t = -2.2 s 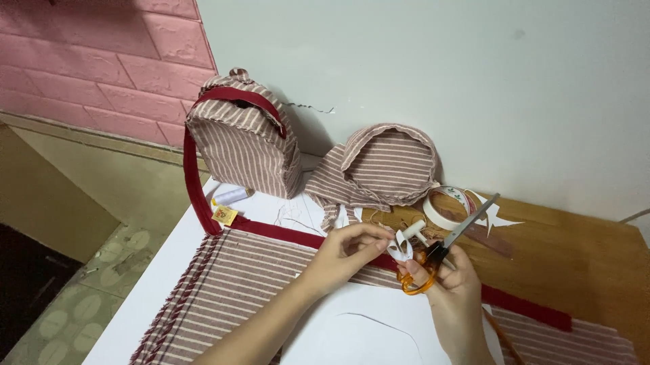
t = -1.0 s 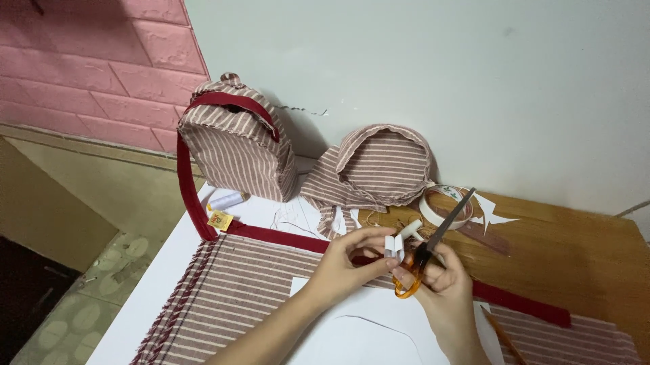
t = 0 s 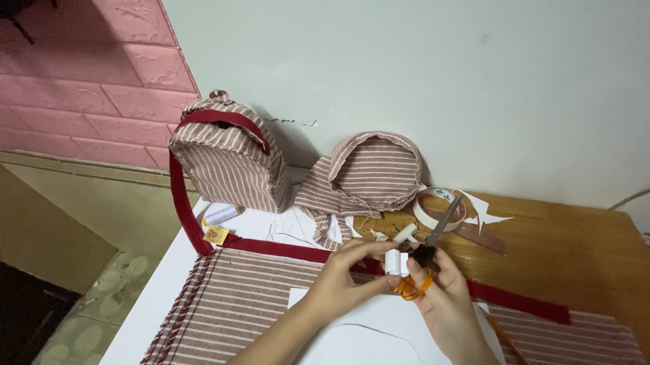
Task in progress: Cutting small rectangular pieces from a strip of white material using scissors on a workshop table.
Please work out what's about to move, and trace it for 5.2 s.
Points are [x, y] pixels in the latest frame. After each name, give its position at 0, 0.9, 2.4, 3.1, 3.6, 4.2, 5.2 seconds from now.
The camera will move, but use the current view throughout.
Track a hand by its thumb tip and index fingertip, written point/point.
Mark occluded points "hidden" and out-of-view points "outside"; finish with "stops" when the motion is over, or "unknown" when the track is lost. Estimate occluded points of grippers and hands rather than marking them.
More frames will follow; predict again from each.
left hand: [396, 283]/[397, 243] [393, 272]/[393, 250] [389, 278]/[388, 249] [390, 281]/[387, 256] [389, 286]/[391, 251] [382, 266]/[391, 249] [371, 254]/[380, 251]
right hand: [413, 262]/[410, 240] [423, 261]/[411, 243] [399, 272]/[410, 244] [404, 265]/[408, 246] [404, 268]/[400, 245] [397, 278]/[413, 250] [388, 285]/[412, 248]

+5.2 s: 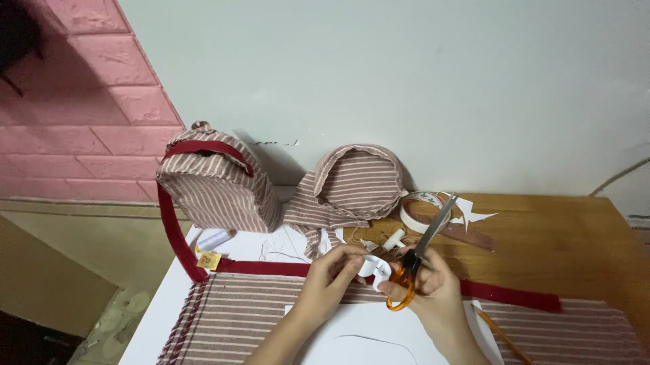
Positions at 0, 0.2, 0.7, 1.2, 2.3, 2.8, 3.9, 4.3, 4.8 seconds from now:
small folded white paper strip: [376, 271] [377, 270] [379, 270] [374, 272] [380, 263] [359, 247] [375, 263] [374, 264] [370, 259]
left hand: [360, 260]/[369, 256] [362, 261]/[372, 257] [363, 260]/[373, 253] [358, 255]/[365, 249] [370, 266]/[371, 249] [347, 246]/[351, 236] [376, 278]/[376, 254] [376, 277]/[375, 252] [370, 266]/[369, 248]
right hand: [380, 288]/[401, 250] [380, 288]/[402, 252] [382, 291]/[405, 255] [382, 287]/[394, 255] [406, 262]/[396, 246] [389, 286]/[396, 247] [387, 279]/[402, 245] [386, 281]/[399, 244] [382, 294]/[402, 253]

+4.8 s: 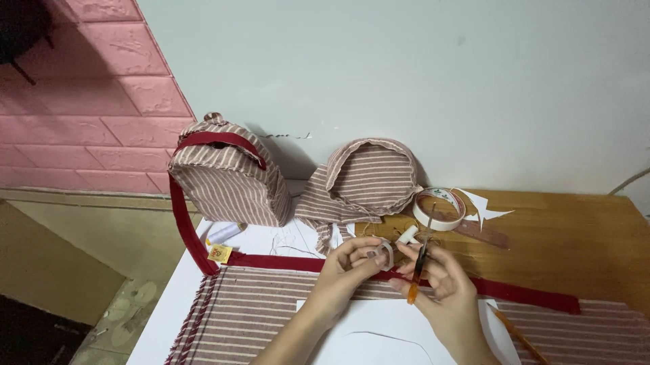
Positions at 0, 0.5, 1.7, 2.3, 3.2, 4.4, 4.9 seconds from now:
orange-handled scissors: [422, 251] [420, 264] [415, 271] [438, 252] [388, 279] [379, 292] [379, 291]
small folded white paper strip: [383, 254] [389, 260] [388, 258] [397, 261] [341, 223] [338, 230] [336, 228]
left hand: [384, 261]/[382, 243] [383, 264]/[386, 251] [383, 262]/[380, 249] [387, 269]/[389, 253] [332, 227]/[340, 217] [324, 219]/[342, 217] [323, 219]/[340, 213]
right hand: [394, 290]/[416, 249] [396, 285]/[414, 253] [395, 284]/[408, 261] [405, 270]/[421, 252] [394, 299]/[367, 278] [373, 317]/[361, 291] [374, 311]/[362, 288]

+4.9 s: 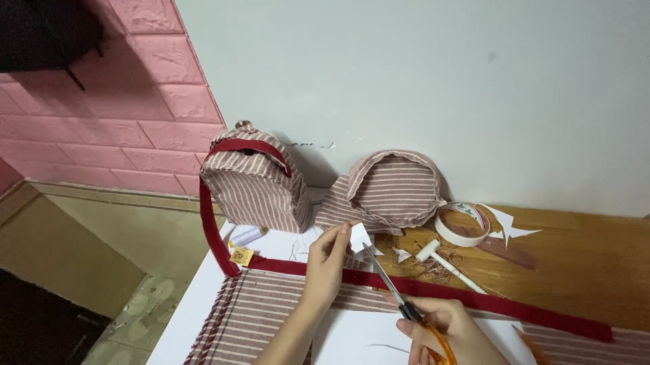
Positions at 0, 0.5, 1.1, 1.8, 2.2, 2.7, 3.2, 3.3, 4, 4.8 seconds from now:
left hand: [347, 228]/[364, 222] [356, 233]/[363, 221] [357, 235]/[363, 221] [358, 234]/[362, 220] [360, 236]/[364, 222] [359, 235]/[365, 222] [352, 232]/[356, 218] [347, 229]/[351, 216] [356, 235]/[361, 221] [355, 234]/[358, 219]

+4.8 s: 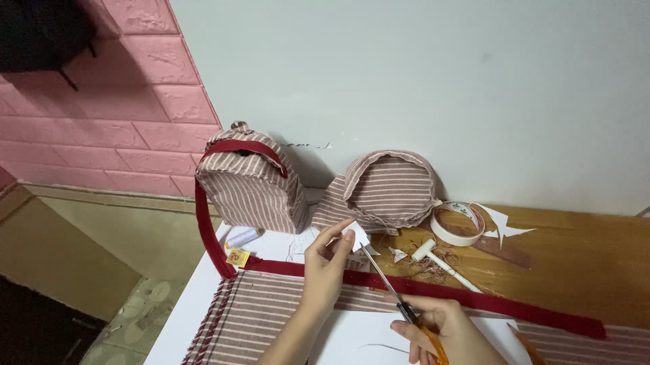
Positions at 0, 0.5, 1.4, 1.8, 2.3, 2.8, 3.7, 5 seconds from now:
orange-handled scissors: [399, 301] [400, 303] [446, 273] [454, 269] [451, 268] [453, 266] [461, 266] [456, 264]
small folded white paper strip: [356, 236] [352, 233] [405, 277] [409, 278] [408, 278] [415, 269] [419, 270] [412, 268]
left hand: [352, 234]/[354, 219] [349, 232]/[349, 216] [402, 280]/[408, 260] [403, 284]/[411, 257] [406, 282]/[414, 255] [403, 283]/[409, 261] [409, 291]/[409, 266] [407, 280]/[391, 286]
right hand: [391, 325]/[381, 297] [392, 325]/[381, 304] [414, 293]/[429, 272] [419, 292]/[430, 271] [415, 293]/[430, 270] [418, 287]/[435, 265] [425, 285]/[442, 262] [427, 282]/[433, 261]

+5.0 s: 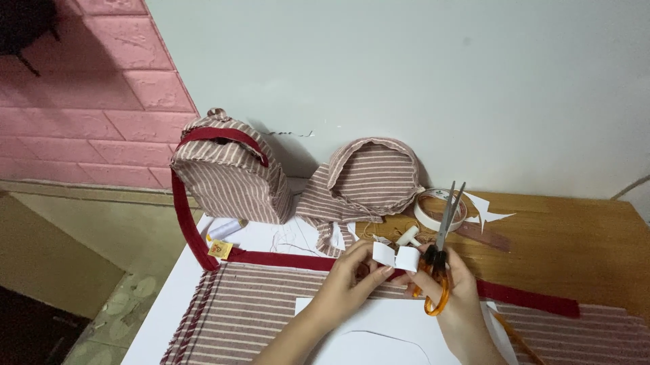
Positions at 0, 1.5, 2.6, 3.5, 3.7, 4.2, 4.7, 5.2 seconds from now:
orange-handled scissors: [439, 250] [450, 257] [423, 254] [382, 283] [386, 279] [418, 247] [403, 250] [395, 257]
small folded white paper strip: [396, 257] [392, 257] [329, 206] [326, 211] [326, 217] [327, 229] [328, 240] [336, 219]
left hand: [391, 268]/[375, 275] [387, 269]/[388, 260] [329, 221]/[336, 230] [339, 229]/[350, 230] [346, 230]/[356, 231] [310, 232]/[316, 220] [322, 239]/[325, 219] [320, 228]/[336, 223]
right hand: [411, 270]/[417, 249] [410, 273]/[422, 248] [406, 282]/[407, 239] [402, 299]/[366, 279] [404, 298]/[372, 276] [424, 263]/[405, 238] [412, 267]/[391, 245] [381, 298]/[389, 244]

